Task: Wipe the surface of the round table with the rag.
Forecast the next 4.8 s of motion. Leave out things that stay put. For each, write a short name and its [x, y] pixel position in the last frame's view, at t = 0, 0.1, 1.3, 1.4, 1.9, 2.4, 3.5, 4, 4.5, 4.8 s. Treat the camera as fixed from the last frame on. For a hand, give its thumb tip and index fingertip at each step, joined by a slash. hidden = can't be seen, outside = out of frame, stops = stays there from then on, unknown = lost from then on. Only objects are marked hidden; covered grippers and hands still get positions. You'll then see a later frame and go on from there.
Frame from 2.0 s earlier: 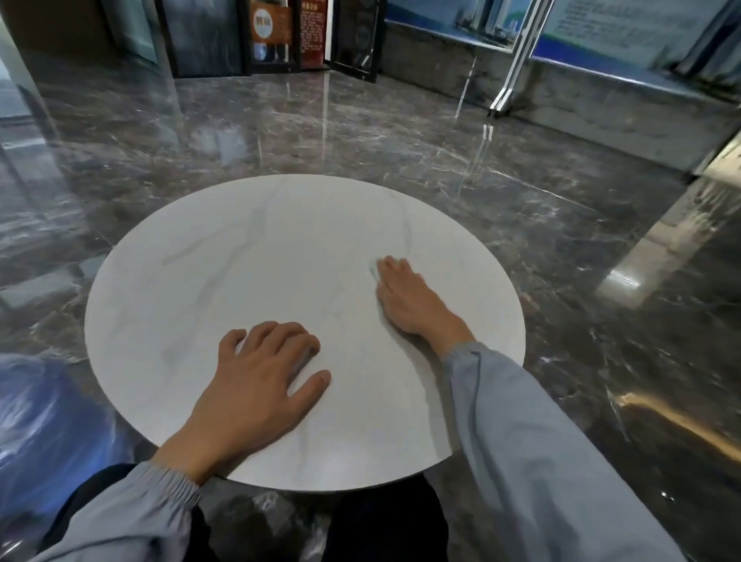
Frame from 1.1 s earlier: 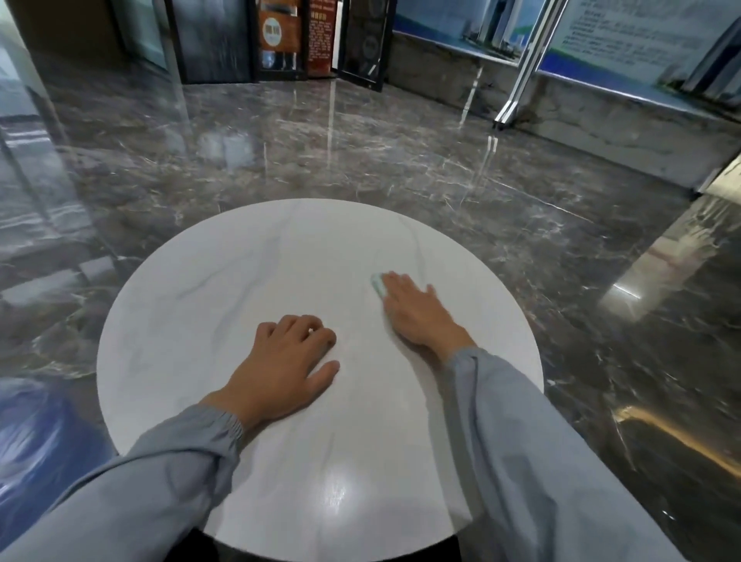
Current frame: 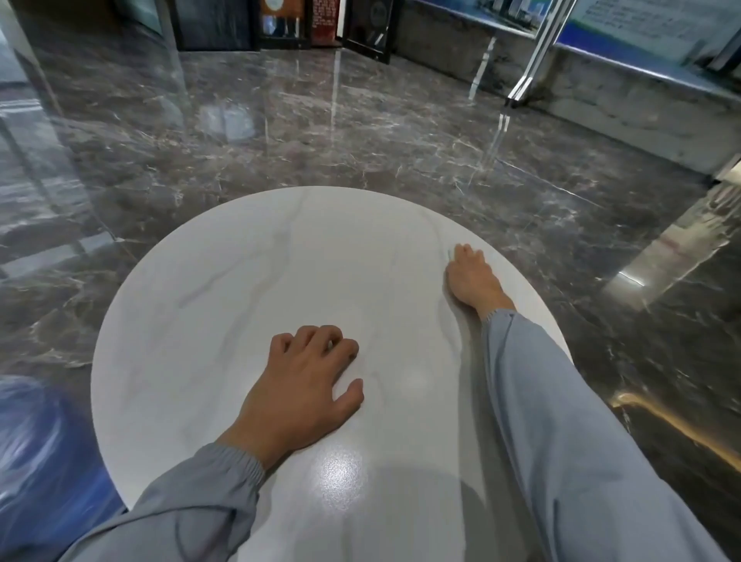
small light green rag: [382, 252] [386, 249] [275, 303] [297, 315] [313, 291] [245, 273] [219, 277] [221, 304] [175, 264] [282, 323]
left hand: [359, 381]/[352, 357] [357, 380]/[350, 357] [281, 336]/[280, 320] [284, 327]/[277, 307] [340, 322]/[327, 288] [245, 280]/[233, 254] [215, 285]/[214, 254] [218, 323]/[221, 286] [180, 285]/[170, 262] [273, 347]/[277, 301]
right hand: [459, 266]/[457, 260] [397, 262]/[392, 252] [300, 310]/[296, 277] [318, 326]/[315, 296] [326, 400]/[358, 354] stops

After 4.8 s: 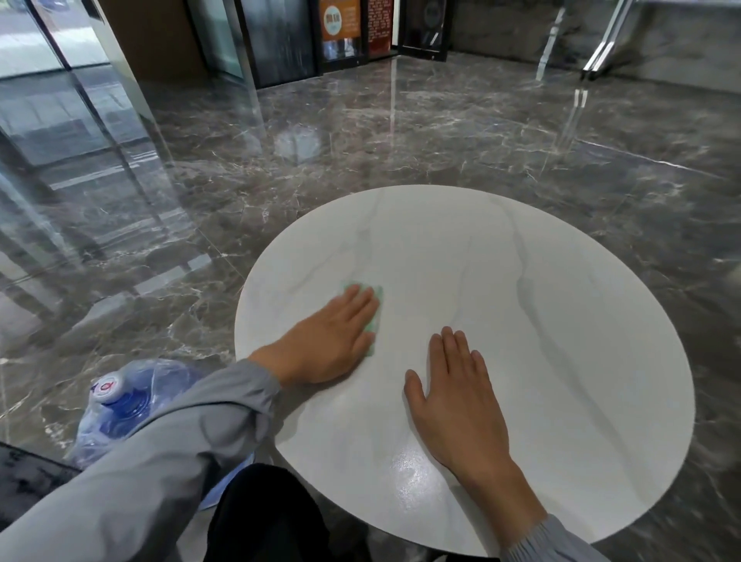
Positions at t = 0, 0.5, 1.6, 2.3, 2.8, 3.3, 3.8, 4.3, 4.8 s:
small light green rag: [373, 304] [402, 255] [374, 237] [348, 221] [430, 214] [370, 207] [315, 219] [402, 242] [385, 246]
left hand: [367, 324]/[367, 285] [408, 280]/[404, 254] [376, 242]/[371, 222] [353, 227]/[343, 210] [438, 229]/[433, 210] [380, 220]/[370, 204] [319, 229]/[315, 211] [403, 258]/[402, 234] [369, 261]/[362, 251]
right hand: [416, 370]/[441, 331] [416, 367]/[442, 326] [418, 376]/[444, 341] [406, 294]/[418, 270] [405, 287]/[417, 262] [407, 289]/[418, 267] [406, 289]/[416, 267] [407, 292]/[423, 269] [385, 247]/[391, 226]

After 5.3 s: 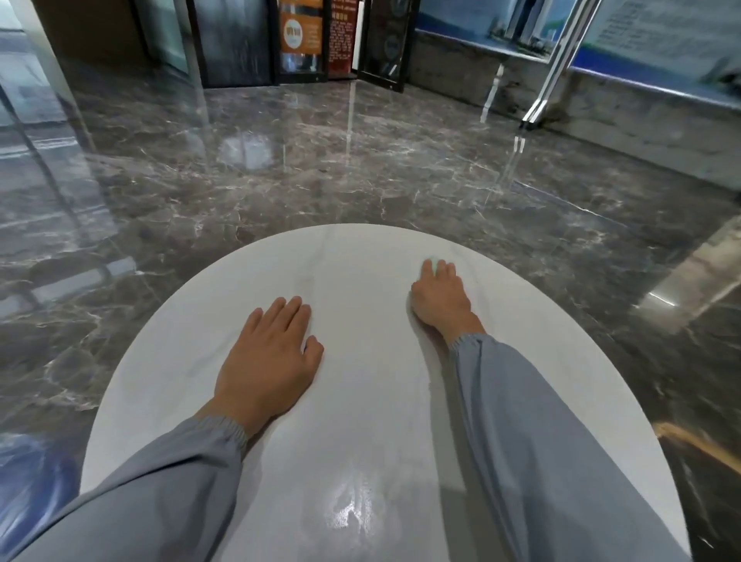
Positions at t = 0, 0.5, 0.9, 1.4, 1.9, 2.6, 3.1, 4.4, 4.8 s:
small light green rag: [434, 265] [476, 265] [366, 244] [481, 253] [308, 227] [443, 238] [542, 293] [317, 241] [487, 270]
right hand: [423, 283]/[431, 263] [478, 275]/[482, 264] [375, 256]/[371, 244] [487, 270]/[487, 260] [317, 238]/[308, 224] [453, 254]/[449, 244] [548, 307]/[549, 294] [329, 247]/[323, 234] [496, 283]/[488, 270]

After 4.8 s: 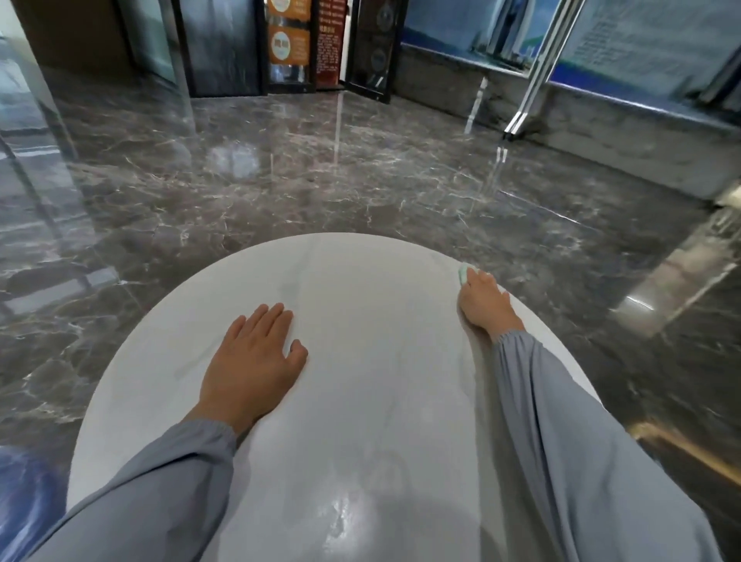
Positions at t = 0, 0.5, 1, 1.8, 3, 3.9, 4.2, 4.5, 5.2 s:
small light green rag: [464, 276] [552, 352] [531, 421] [432, 494] [384, 516] [445, 415] [474, 377] outside outside
left hand: [295, 343]/[285, 312] [286, 348]/[274, 351] [325, 457]/[316, 436] [296, 558]/[296, 534] [278, 549]/[282, 530] [261, 541]/[267, 514] [257, 536]/[261, 509] [216, 535]/[231, 509] [157, 522]/[164, 497]
right hand: [473, 288]/[466, 276] [562, 370]/[560, 347] [540, 451]/[535, 409] [445, 544]/[439, 473] [425, 558]/[395, 494] [471, 440]/[454, 394] [486, 401]/[483, 367] outside outside

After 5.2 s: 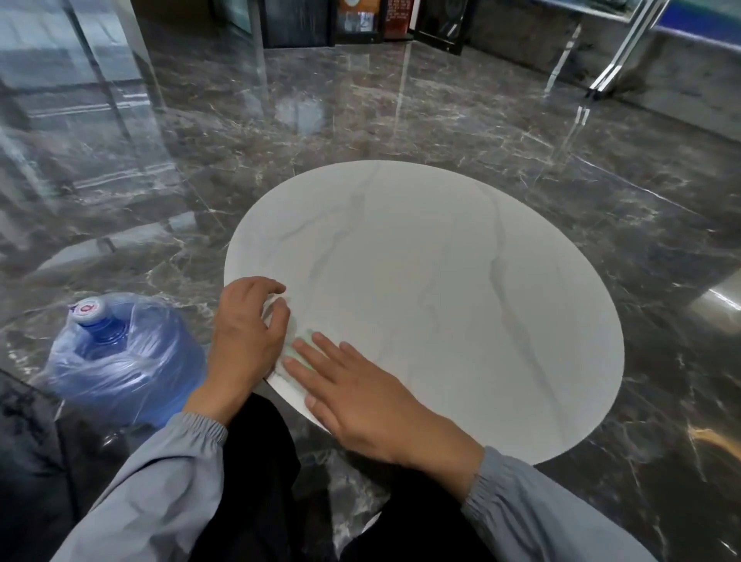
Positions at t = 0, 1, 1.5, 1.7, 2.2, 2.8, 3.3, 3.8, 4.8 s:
small light green rag: [296, 346] [420, 244] [316, 259] [378, 232] [346, 228] [321, 223] [289, 213] [257, 203] [305, 191]
left hand: [276, 303]/[278, 294] [247, 287]/[227, 270] [248, 289]/[235, 273] [239, 283]/[227, 268] [227, 278]/[211, 261] [244, 222]/[242, 219] [234, 216]/[222, 208] [245, 221]/[237, 214] [266, 229]/[251, 225]
right hand: [312, 393]/[292, 353] [426, 257]/[424, 235] [338, 272]/[323, 246] [383, 243]/[381, 222] [362, 240]/[352, 217] [343, 234]/[328, 210] [254, 254]/[232, 228] [274, 219]/[265, 198] [318, 198]/[310, 184]

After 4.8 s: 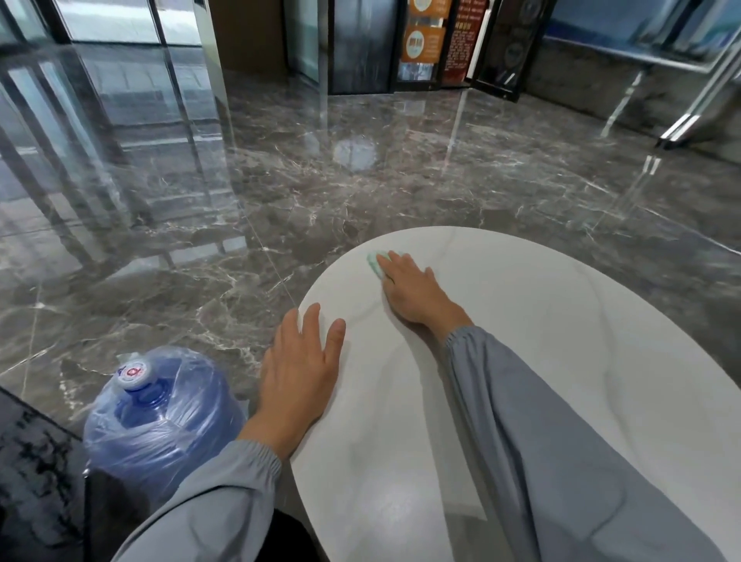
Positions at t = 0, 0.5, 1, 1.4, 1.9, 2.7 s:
small light green rag: [376, 264] [373, 323] [395, 392] [435, 450] [479, 471] [497, 466]
left hand: [338, 324]/[318, 308] [340, 328]/[321, 318] [342, 342]/[332, 338] [416, 438]/[425, 415] [464, 474]/[461, 455] [480, 472]/[484, 444]
right hand: [391, 275]/[382, 256] [384, 345]/[373, 314] [413, 426]/[399, 381] [438, 470]/[431, 407] [511, 496]/[495, 465] [527, 455]/[523, 467]

